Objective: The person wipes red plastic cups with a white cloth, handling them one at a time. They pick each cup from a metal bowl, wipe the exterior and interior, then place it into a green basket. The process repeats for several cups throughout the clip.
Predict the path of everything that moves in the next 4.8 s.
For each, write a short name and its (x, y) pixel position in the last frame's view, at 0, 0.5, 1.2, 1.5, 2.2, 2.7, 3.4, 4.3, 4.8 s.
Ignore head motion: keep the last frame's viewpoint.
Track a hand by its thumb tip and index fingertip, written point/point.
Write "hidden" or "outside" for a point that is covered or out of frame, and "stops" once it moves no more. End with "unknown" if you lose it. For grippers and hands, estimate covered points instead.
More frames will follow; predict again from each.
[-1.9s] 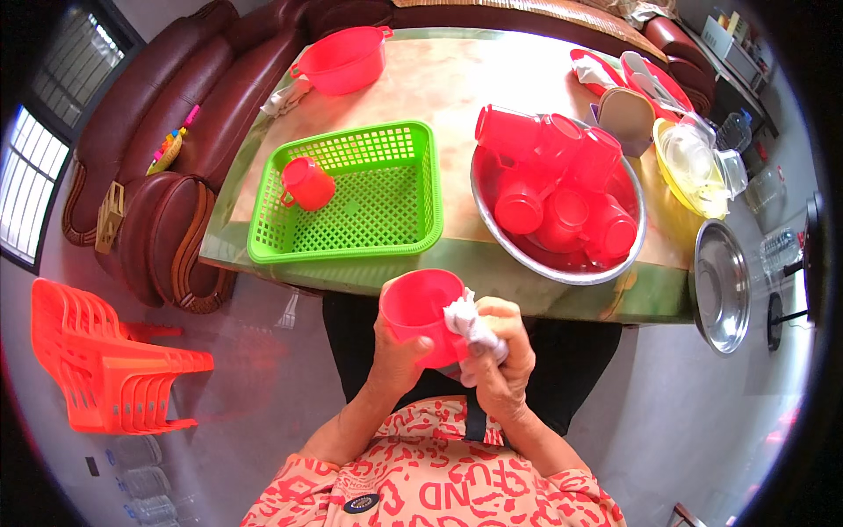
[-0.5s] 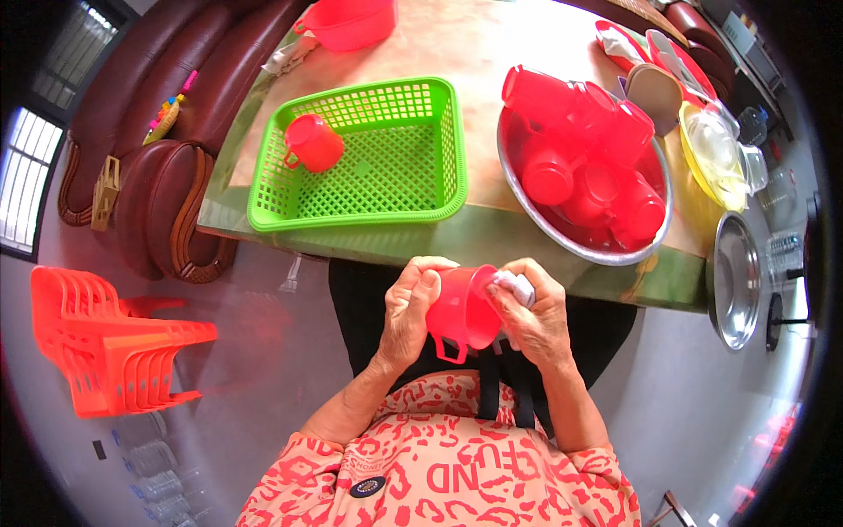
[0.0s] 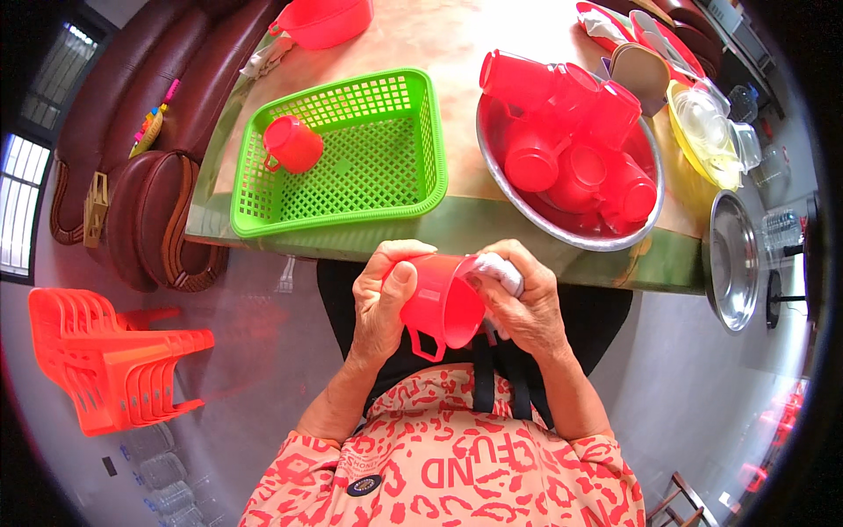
red plastic cup: (441, 300) (443, 323) (447, 299) (447, 291) (441, 279) (455, 289) (440, 293) (448, 284) (442, 270)
white cloth: (498, 273) (477, 290) (501, 281) (497, 275) (489, 321) (472, 300) (461, 291) (508, 264) (494, 285)
left hand: (407, 262)/(427, 250) (440, 280)/(453, 274) (413, 258)/(442, 244) (422, 269)/(431, 248) (420, 272)/(419, 243) (479, 327)/(439, 257) (481, 333)/(434, 261) (445, 319)/(418, 242) (414, 297)/(410, 239)
right hand: (469, 280)/(476, 268) (475, 302)/(482, 287) (482, 280)/(489, 273) (477, 277)/(484, 274) (472, 335)/(465, 308) (484, 330)/(487, 296) (469, 330)/(461, 302) (501, 280)/(498, 260) (487, 302)/(499, 268)

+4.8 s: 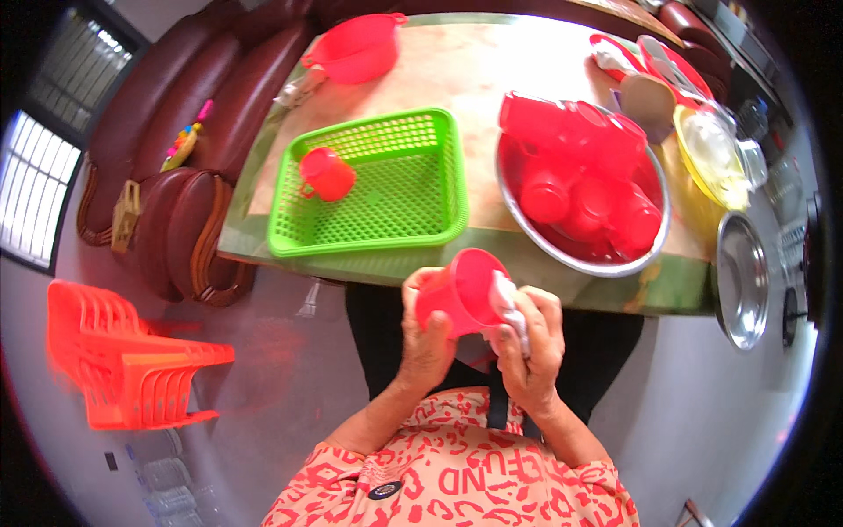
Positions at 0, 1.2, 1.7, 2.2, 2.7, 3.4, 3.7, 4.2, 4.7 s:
red plastic cup: (462, 294) (420, 184) (371, 173) stops
red plastic cup: (532, 120) (532, 120) (532, 120) (532, 120) (532, 120) (509, 117) (509, 194) (483, 303) (468, 295)
white cloth: (508, 307) (469, 317) (469, 312) (471, 313) (510, 314) (510, 312) (535, 308) (512, 327) (498, 296)
left hand: (437, 316)/(435, 266) (424, 219)/(400, 157) (361, 192)/(370, 143) (379, 193)/(376, 124) (515, 160)/(520, 90) (514, 151)/(504, 91) (524, 237)/(495, 152) (467, 306)/(483, 258) (459, 297)/(473, 257)
right hand: (502, 323)/(514, 292) (470, 332)/(461, 308) (471, 324)/(464, 304) (470, 327)/(468, 306) (507, 327)/(505, 306) (509, 322)/(505, 305) (533, 315)/(538, 287) (501, 343)/(514, 316) (496, 325)/(496, 290)

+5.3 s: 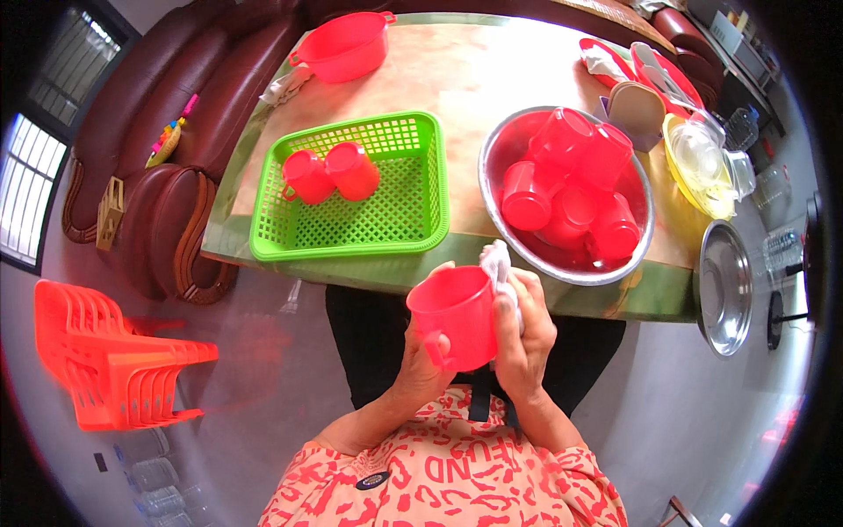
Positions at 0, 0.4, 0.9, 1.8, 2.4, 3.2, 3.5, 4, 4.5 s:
red plastic cup: (454, 318) (436, 310) (435, 310) (452, 315) (460, 306) (447, 318) (436, 312) (428, 307) (428, 311)
white cloth: (501, 277) (461, 310) (477, 277) (478, 330) (487, 339) (496, 312) (482, 309) (464, 290) (460, 274)
left hand: (434, 338)/(447, 268) (411, 326)/(440, 267) (402, 331)/(431, 263) (428, 305)/(434, 269) (453, 306)/(437, 262) (450, 328)/(428, 277) (424, 320)/(426, 272) (408, 310)/(429, 272) (402, 301)/(430, 272)
right hand: (491, 303)/(495, 271) (472, 331)/(471, 299) (478, 320)/(476, 275) (489, 344)/(483, 326) (465, 343)/(489, 322) (484, 331)/(492, 302) (468, 334)/(474, 306) (455, 328)/(457, 292) (456, 318)/(459, 273)

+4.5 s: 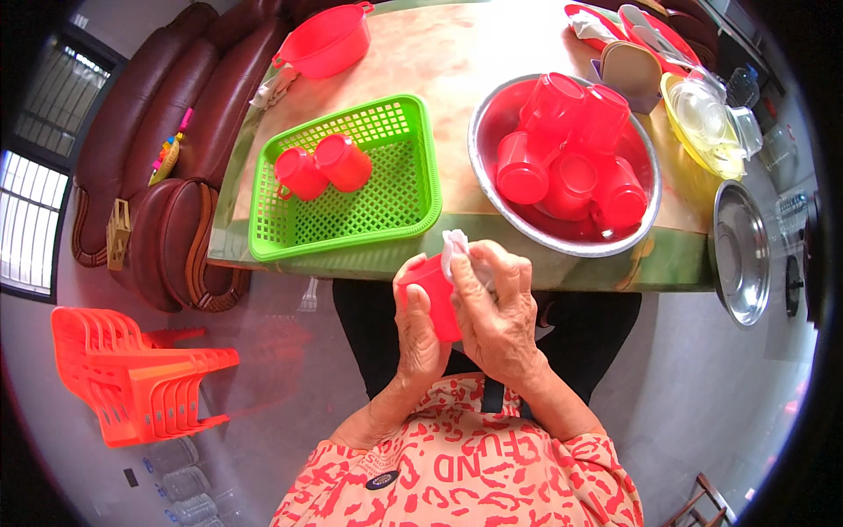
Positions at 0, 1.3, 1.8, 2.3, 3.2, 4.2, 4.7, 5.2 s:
red plastic cup: (429, 296) (442, 296) (447, 304) (459, 311) (438, 321) (448, 285) (458, 309) (452, 330)
white cloth: (457, 256) (481, 281) (461, 307) (500, 270) (473, 318) (464, 323) (503, 297) (490, 306)
left hand: (400, 288)/(429, 256) (403, 283)/(431, 251) (438, 330)/(445, 264) (436, 311)/(449, 267) (402, 312)/(441, 270) (402, 298)/(460, 284) (454, 333)/(452, 298) (458, 351)/(460, 300)
right hand: (458, 302)/(455, 255) (477, 315)/(477, 289) (459, 337)/(455, 310) (497, 297)/(496, 276) (464, 356)/(471, 318) (449, 348)/(441, 333) (497, 325)/(502, 297) (488, 330)/(485, 308)

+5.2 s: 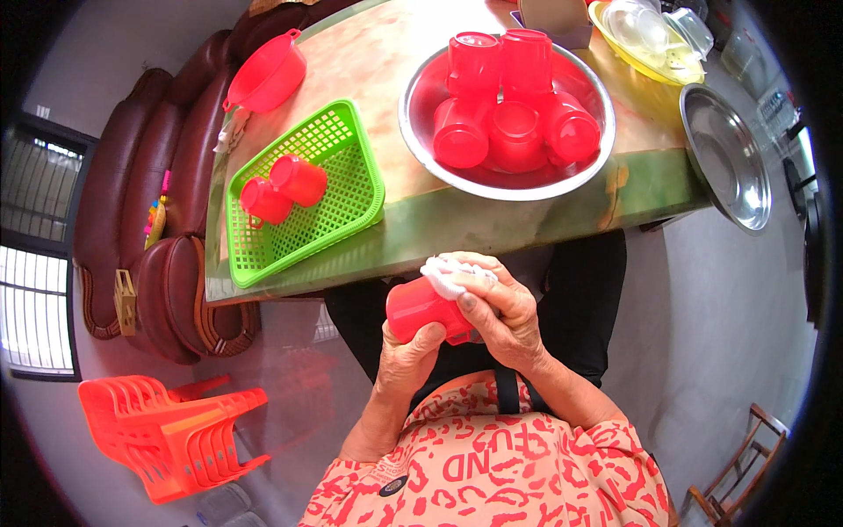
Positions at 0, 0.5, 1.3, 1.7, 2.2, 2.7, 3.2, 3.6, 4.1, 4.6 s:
red plastic cup: (425, 311) (420, 304) (428, 301) (451, 311) (464, 316) (475, 331) (480, 325) (470, 331) (506, 373) (457, 324)
white cloth: (452, 275) (462, 305) (485, 283) (476, 300) (480, 317) (467, 290) (513, 281) (491, 331) (516, 335) (494, 315)
left hand: (434, 330)/(430, 280) (426, 331)/(426, 282) (455, 330)/(438, 290) (490, 350)/(475, 311) (488, 354)/(483, 315) (502, 356)/(499, 327) (494, 360)/(497, 333) (500, 372)/(496, 341) (503, 403)/(497, 381) (471, 337)/(450, 283)
right hand: (457, 301)/(446, 278) (459, 331)/(448, 316) (487, 301)/(482, 279) (484, 324)/(469, 302) (480, 345)/(465, 328) (481, 309)/(468, 296) (510, 293)/(510, 264) (491, 344)/(482, 322) (503, 352)/(487, 337) (476, 340)/(482, 292)

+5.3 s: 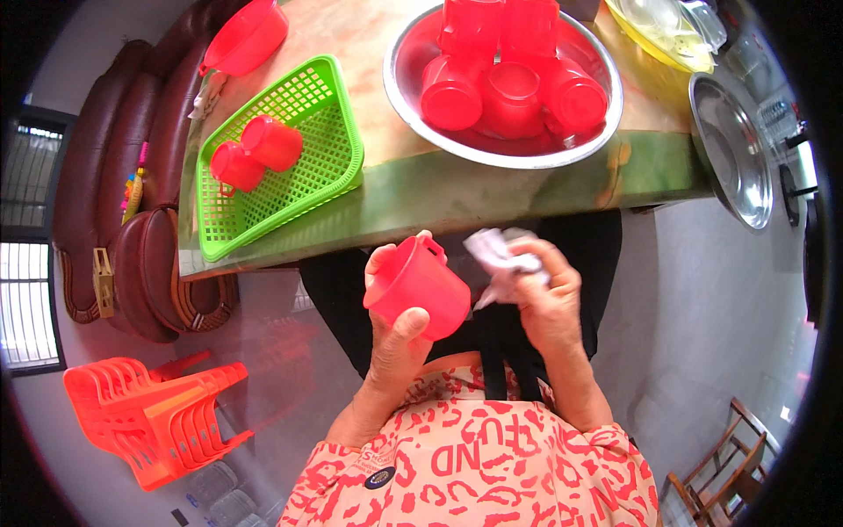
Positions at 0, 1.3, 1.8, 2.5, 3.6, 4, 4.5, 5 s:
red plastic cup: (419, 289) (434, 311) (422, 306) (421, 314) (453, 294) (460, 316) (454, 297) (452, 297)
white cloth: (502, 262) (473, 275) (455, 309) (473, 274) (497, 283) (466, 274) (494, 280) (486, 264)
left hand: (422, 313)/(397, 243) (445, 348)/(426, 255) (456, 338)/(418, 252) (420, 356)/(414, 257) (481, 315)/(439, 263) (494, 354)/(458, 278) (478, 315)/(437, 267) (473, 308)/(436, 273)
right hand: (512, 274)/(506, 249) (464, 284)/(463, 253) (452, 310)/(447, 274) (471, 279)/(468, 238) (480, 296)/(499, 267) (468, 285)/(467, 248) (484, 291)/(501, 266) (478, 276)/(491, 247)

